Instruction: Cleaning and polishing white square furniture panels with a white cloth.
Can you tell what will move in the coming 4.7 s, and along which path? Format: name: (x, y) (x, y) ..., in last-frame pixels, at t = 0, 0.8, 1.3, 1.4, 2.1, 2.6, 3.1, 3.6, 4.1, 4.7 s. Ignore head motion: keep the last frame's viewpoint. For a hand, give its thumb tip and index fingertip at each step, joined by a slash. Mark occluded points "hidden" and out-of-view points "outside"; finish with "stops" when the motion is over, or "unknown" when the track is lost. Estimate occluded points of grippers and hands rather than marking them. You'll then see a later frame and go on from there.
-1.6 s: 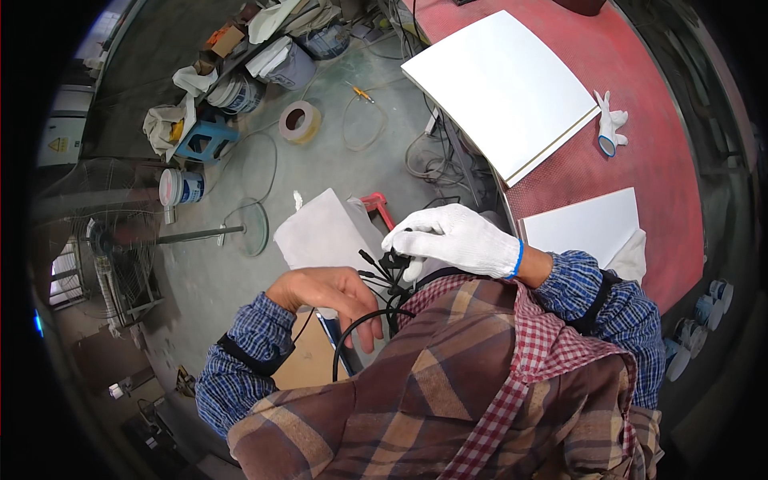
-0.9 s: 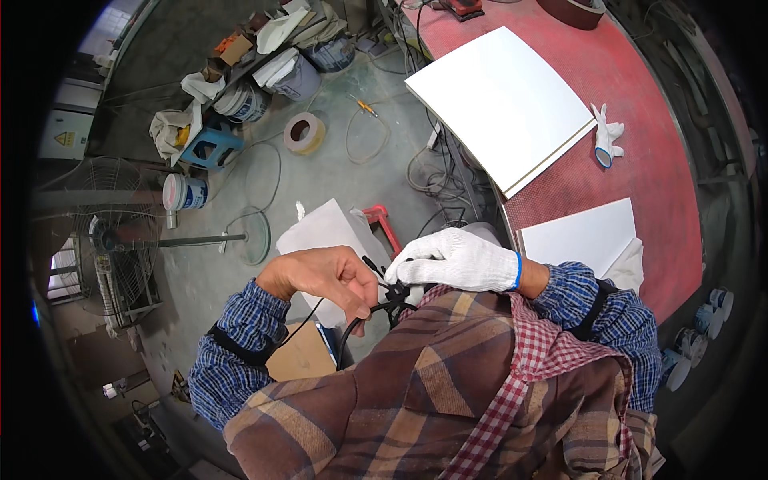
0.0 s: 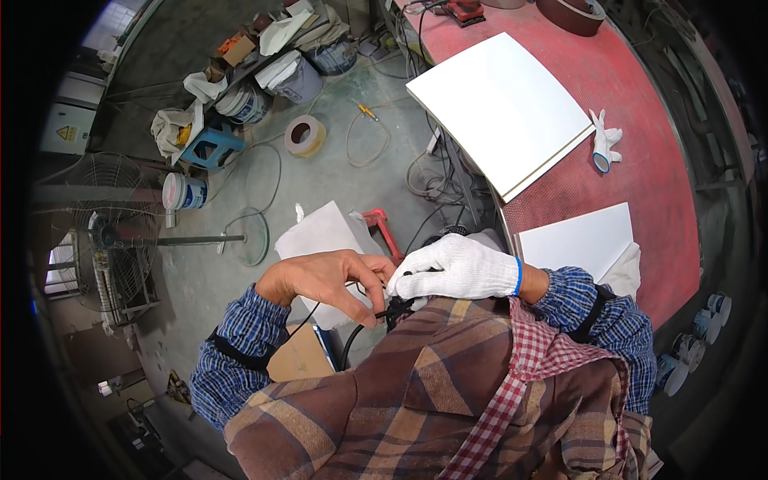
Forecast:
black cable bundle: (394, 308) (396, 309) (388, 318) (387, 320) (387, 313) (388, 316) (399, 305) (392, 301) (336, 295) (359, 328)
left hand: (369, 328)/(379, 319) (372, 319)/(386, 314) (372, 319)/(386, 314) (377, 320)/(390, 313) (379, 310)/(390, 305) (388, 317)/(409, 291) (381, 315)/(389, 298) (372, 313)/(379, 307) (320, 306)/(321, 304) (363, 289)/(367, 271)
right hand: (403, 289)/(396, 287) (429, 309)/(392, 297) (402, 309)/(404, 303) (404, 314)/(406, 307) (400, 312)/(418, 301) (402, 314)/(418, 301) (486, 185)/(467, 165) (618, 197)/(593, 183) (676, 286)/(663, 269) (667, 320)/(657, 308)

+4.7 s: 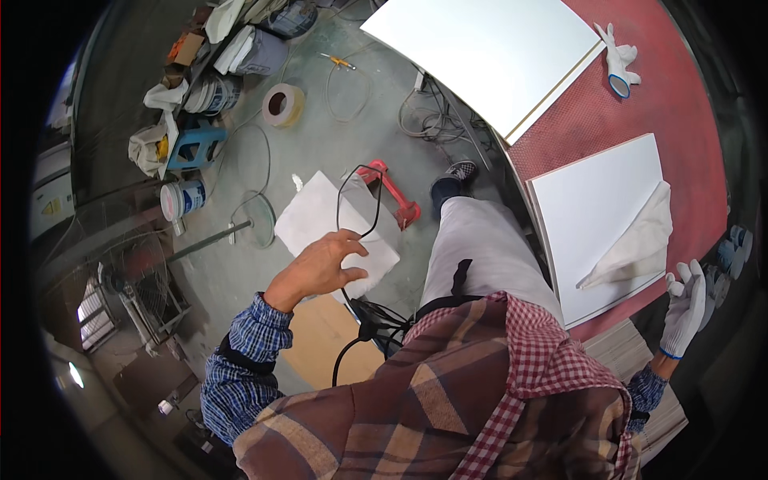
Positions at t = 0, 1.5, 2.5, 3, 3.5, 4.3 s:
left hand: (361, 276)/(363, 253) (381, 187)/(369, 191) (677, 105)/(656, 104) (598, 39)/(582, 47) (479, 199)/(477, 192) (349, 220)/(361, 213)
right hand: (701, 280)/(691, 262) (699, 287)/(693, 263) (613, 315)/(608, 298) (617, 248)/(606, 235) (592, 286)/(605, 284) (571, 275)/(590, 266)

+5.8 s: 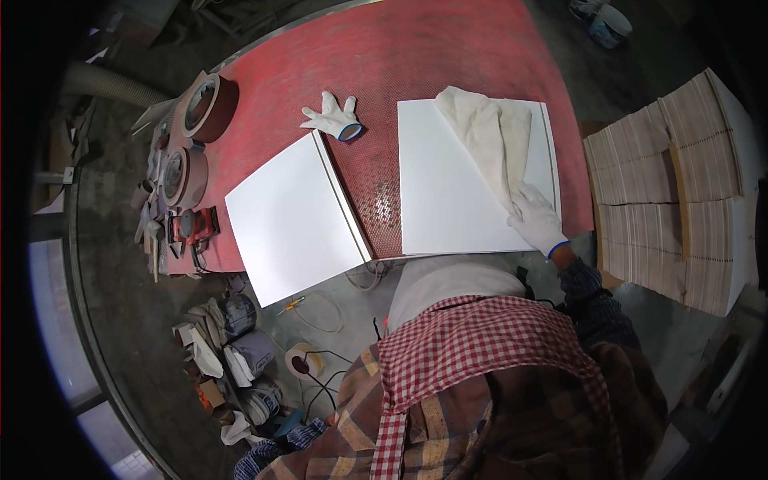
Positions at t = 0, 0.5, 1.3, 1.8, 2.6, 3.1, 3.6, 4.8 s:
white cloth: (492, 139) (492, 139) (492, 139) (492, 139) (492, 139) (492, 139) (492, 139) (473, 158)
white knit glove with blue cuff: (335, 119) (335, 119) (362, 101) (427, 189) (437, 178) hidden hidden hidden
left hand: (345, 388)/(347, 379) (351, 352)/(353, 346) (354, 113)/(351, 108) (420, 207)/(418, 202) (434, 190)/(434, 170) (434, 149)/(467, 148) (440, 136)/(484, 132) (415, 202)/(403, 197)
right hand: (513, 220)/(513, 195) (509, 213)/(509, 205) (519, 215)/(520, 205) (427, 190)/(439, 195) (449, 226)/(462, 226) (432, 235)/(443, 230) (446, 269)/(453, 257) (477, 186)/(490, 162)

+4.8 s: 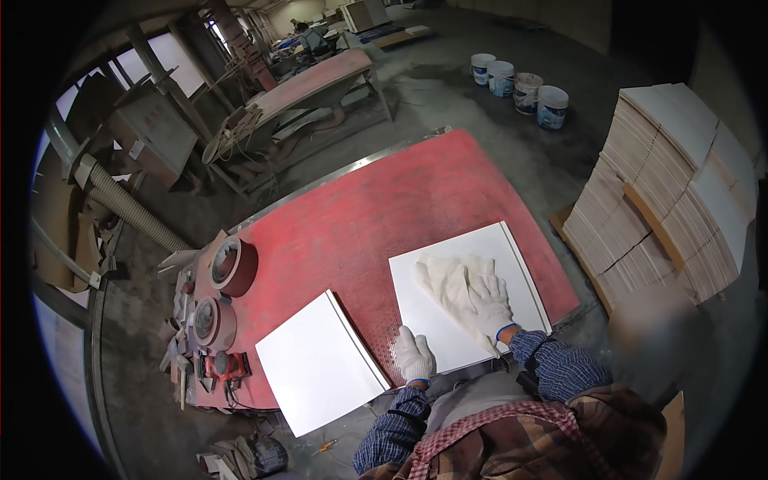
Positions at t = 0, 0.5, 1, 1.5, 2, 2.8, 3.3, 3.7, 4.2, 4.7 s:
white cloth: (456, 288) (460, 299) (425, 295) (434, 289) (462, 318) (447, 316) (429, 265) (472, 314) (446, 245) (422, 324)
left hand: (419, 336)/(409, 334) (432, 331)/(423, 326) (411, 300)/(424, 290) (397, 292)/(413, 282) (467, 321)/(470, 319) (415, 342)/(404, 331) (419, 342)/(409, 330) (408, 342)/(400, 333) stops
right hand: (468, 309)/(474, 287) (470, 308)/(471, 305) (454, 323)/(450, 307) (471, 301)/(463, 296) (457, 313)/(454, 298) (443, 332)/(432, 310) (419, 276)/(413, 259) (468, 334)/(458, 314) (435, 257)/(433, 241) (416, 341)/(408, 328)

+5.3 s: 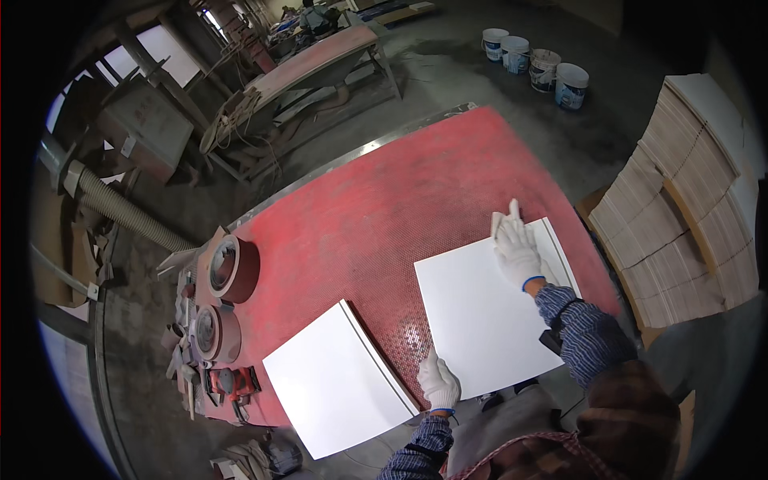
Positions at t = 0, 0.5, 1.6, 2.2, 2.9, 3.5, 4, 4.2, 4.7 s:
white cloth: (512, 238) (461, 340) (443, 343) (459, 350) (538, 245) (458, 366) (593, 333) (588, 374) (613, 402)
left hand: (440, 360)/(434, 350) (436, 360)/(428, 348) (426, 361)/(425, 352) (425, 350)/(428, 339) (435, 365)/(427, 351) (418, 361)/(413, 351) (444, 367)/(432, 359) (446, 380)/(434, 370) (523, 419)/(518, 384)
right hand: (500, 249)/(501, 224) (454, 360)/(447, 345) (432, 362)/(427, 346) (446, 364)/(443, 344) (524, 260)/(528, 235) (450, 385)/(441, 370) (583, 344)/(594, 327) (590, 360)/(596, 347) (615, 373)/(611, 365)

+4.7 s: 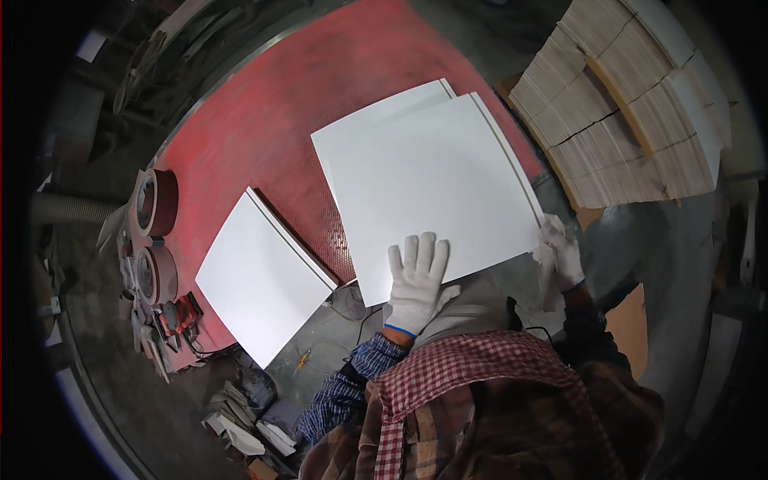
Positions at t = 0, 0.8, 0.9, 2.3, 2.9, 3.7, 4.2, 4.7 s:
white square panel: (432, 192) (262, 204) (267, 202) (378, 204) (377, 197) (384, 192) stops
white cloth: (546, 264) (260, 177) (272, 164) (391, 150) (331, 222) (355, 244) (412, 223) (439, 141)
left hand: (446, 282)/(429, 239) (329, 286)/(315, 280) (331, 281)/(316, 277) (358, 264)/(361, 267) (375, 256)/(381, 274) (363, 274)/(362, 276) (331, 195)/(310, 192) (344, 190)/(329, 183)
right hand: (542, 230)/(536, 222) (290, 215)/(269, 181) (300, 193)/(276, 173) (376, 175)/(361, 147) (324, 241)/(301, 225) (349, 263)/(328, 243) (406, 234)/(396, 206) (416, 155)/(416, 126)

